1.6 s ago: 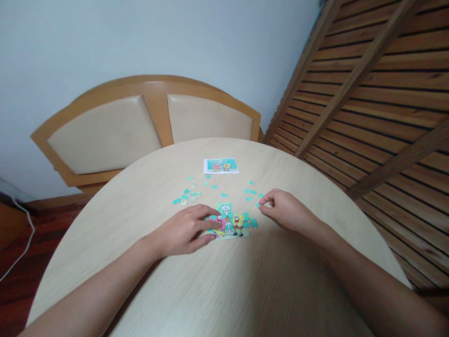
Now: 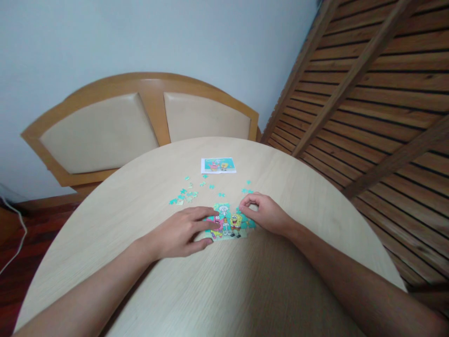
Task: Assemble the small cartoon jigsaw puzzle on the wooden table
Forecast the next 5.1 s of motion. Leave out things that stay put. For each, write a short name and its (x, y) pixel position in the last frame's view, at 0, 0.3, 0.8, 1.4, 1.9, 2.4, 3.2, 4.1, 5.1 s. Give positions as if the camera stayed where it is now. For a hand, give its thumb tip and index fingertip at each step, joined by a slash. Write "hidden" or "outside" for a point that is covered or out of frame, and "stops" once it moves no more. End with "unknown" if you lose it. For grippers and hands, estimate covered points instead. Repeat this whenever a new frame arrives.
pale green puzzle piece: (194, 193) (194, 193) (194, 193) (194, 193) (194, 193) (194, 193) (195, 196) (200, 210) (200, 210)
left hand: (210, 242)/(221, 230) (211, 242)/(221, 230) (211, 243)/(221, 231) (210, 243)/(221, 232) (211, 247)/(224, 232) (179, 198)/(179, 197) (192, 199)/(193, 193) (197, 211)/(204, 212) (197, 211)/(204, 210)
right hand: (241, 206)/(241, 211) (241, 206)/(242, 211) (240, 209)/(243, 212) (240, 209)/(242, 212) (247, 200)/(244, 190) (247, 201)/(243, 196) (247, 201)/(242, 197) (247, 201)/(242, 197) (248, 200)/(249, 179)

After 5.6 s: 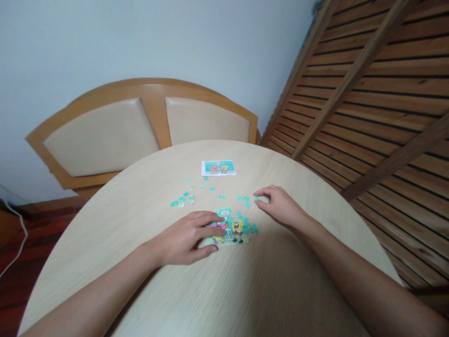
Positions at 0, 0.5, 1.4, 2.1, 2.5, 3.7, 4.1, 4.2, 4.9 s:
teal puzzle piece: hidden (246, 204) (247, 204) (242, 201) (239, 206) (232, 217) (232, 217) (234, 216) (236, 216)
left hand: (216, 249)/(229, 234) (216, 257)/(228, 242) stops
right hand: (256, 200)/(254, 197) (252, 206)/(245, 198) (250, 205)/(246, 204) (244, 202)/(240, 201) (243, 208)/(238, 200) (237, 219)/(229, 221) (236, 221)/(231, 219) (238, 217)/(233, 217) (243, 216)/(238, 217)

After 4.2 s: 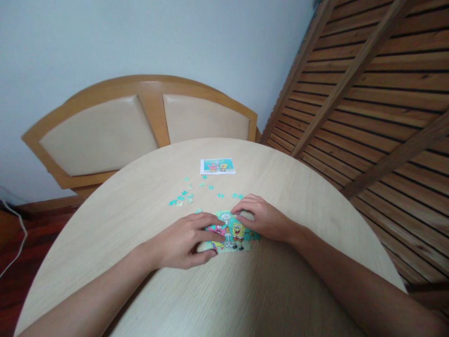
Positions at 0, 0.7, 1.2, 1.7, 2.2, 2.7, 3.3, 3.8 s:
left hand: (215, 255)/(227, 244) (214, 254)/(227, 243) (215, 253)/(227, 246) (172, 197)/(170, 201) (173, 203)/(174, 203) (199, 213)/(198, 210) (197, 214)/(202, 214) (205, 214)/(210, 216)
right hand: (237, 216)/(232, 216) (242, 214)/(237, 215) (251, 201)/(245, 199) (263, 201)/(264, 205) (256, 202)/(252, 202) (256, 200)/(251, 201) (254, 200)/(249, 200) (233, 232)/(226, 217)

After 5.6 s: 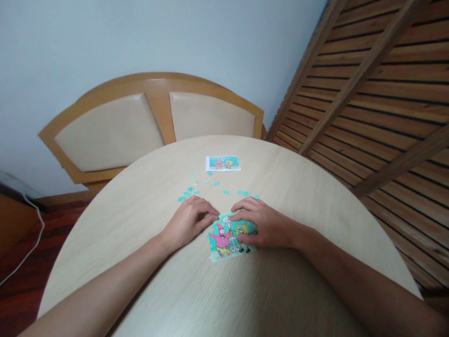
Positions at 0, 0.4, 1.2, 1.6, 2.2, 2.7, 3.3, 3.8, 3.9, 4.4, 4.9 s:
pale green puzzle piece: (217, 218) (217, 217) (224, 215) (237, 211) (235, 212) (234, 214) hidden hidden hidden hidden hidden
left hand: (219, 217)/(220, 219) (217, 215)/(220, 217) (221, 217)/(222, 216) (226, 224)/(229, 221) (225, 248)/(237, 236) (225, 249)/(237, 236) (205, 206)/(208, 204) (199, 202)/(199, 203) (199, 203)/(199, 206) (199, 205)/(204, 204) (184, 198)/(183, 200)
right hand: (238, 240)/(230, 222) (238, 240)/(230, 223) (231, 235)/(227, 218) (239, 209)/(234, 209) (238, 212)/(233, 213) (237, 215)/(234, 216) (244, 207)/(240, 205) (246, 206)/(242, 204) (246, 205)/(242, 204) (246, 206)/(241, 206) (251, 203)/(249, 206)

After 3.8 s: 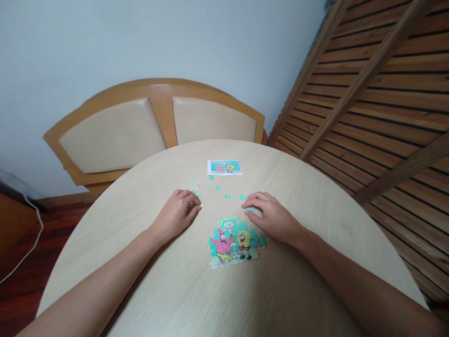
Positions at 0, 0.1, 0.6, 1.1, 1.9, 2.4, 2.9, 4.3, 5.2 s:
left hand: (200, 206)/(199, 207) (200, 207)/(200, 210) (200, 209)/(204, 208) (185, 202)/(184, 204) (199, 203)/(203, 201) (196, 205)/(202, 206) (205, 212)/(207, 212) (212, 210)/(211, 190) (197, 190)/(200, 185)
right hand: (247, 210)/(242, 209) (246, 210)/(242, 209) (247, 211)/(242, 210) (252, 208)/(250, 210) (253, 208)/(250, 211) (263, 200)/(253, 199) (249, 203)/(241, 198) (243, 211)/(242, 211) (250, 203)/(244, 199)

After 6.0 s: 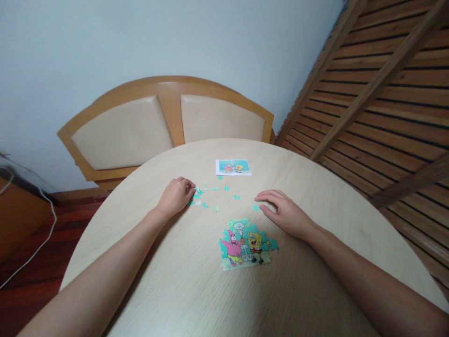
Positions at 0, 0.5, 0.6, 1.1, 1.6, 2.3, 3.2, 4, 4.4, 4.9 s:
partly assembled cartoon jigsaw puzzle: (243, 244) (243, 244) (243, 244) (243, 244) (246, 236) (250, 223) (243, 226) (234, 223) stops
green and cream puzzle piece: (194, 190) (199, 187) (201, 188) (205, 190) (210, 192) hidden (236, 224) (254, 227) (254, 232) (256, 220)
left hand: (194, 189)/(194, 190) (202, 189)/(201, 186) (206, 191)/(204, 186) (209, 192)/(207, 190) (208, 193)/(209, 191) (222, 229)/(222, 235) (240, 227)/(236, 229) (240, 247)/(243, 244) stops
right hand: (260, 205)/(254, 202) (261, 205)/(254, 202) (260, 205)/(254, 202) (254, 213)/(248, 207) (252, 245)/(240, 223) (253, 229)/(245, 213) (243, 229)/(235, 217) (254, 230)/(254, 229) (254, 235)/(255, 235) (257, 220)/(256, 223)

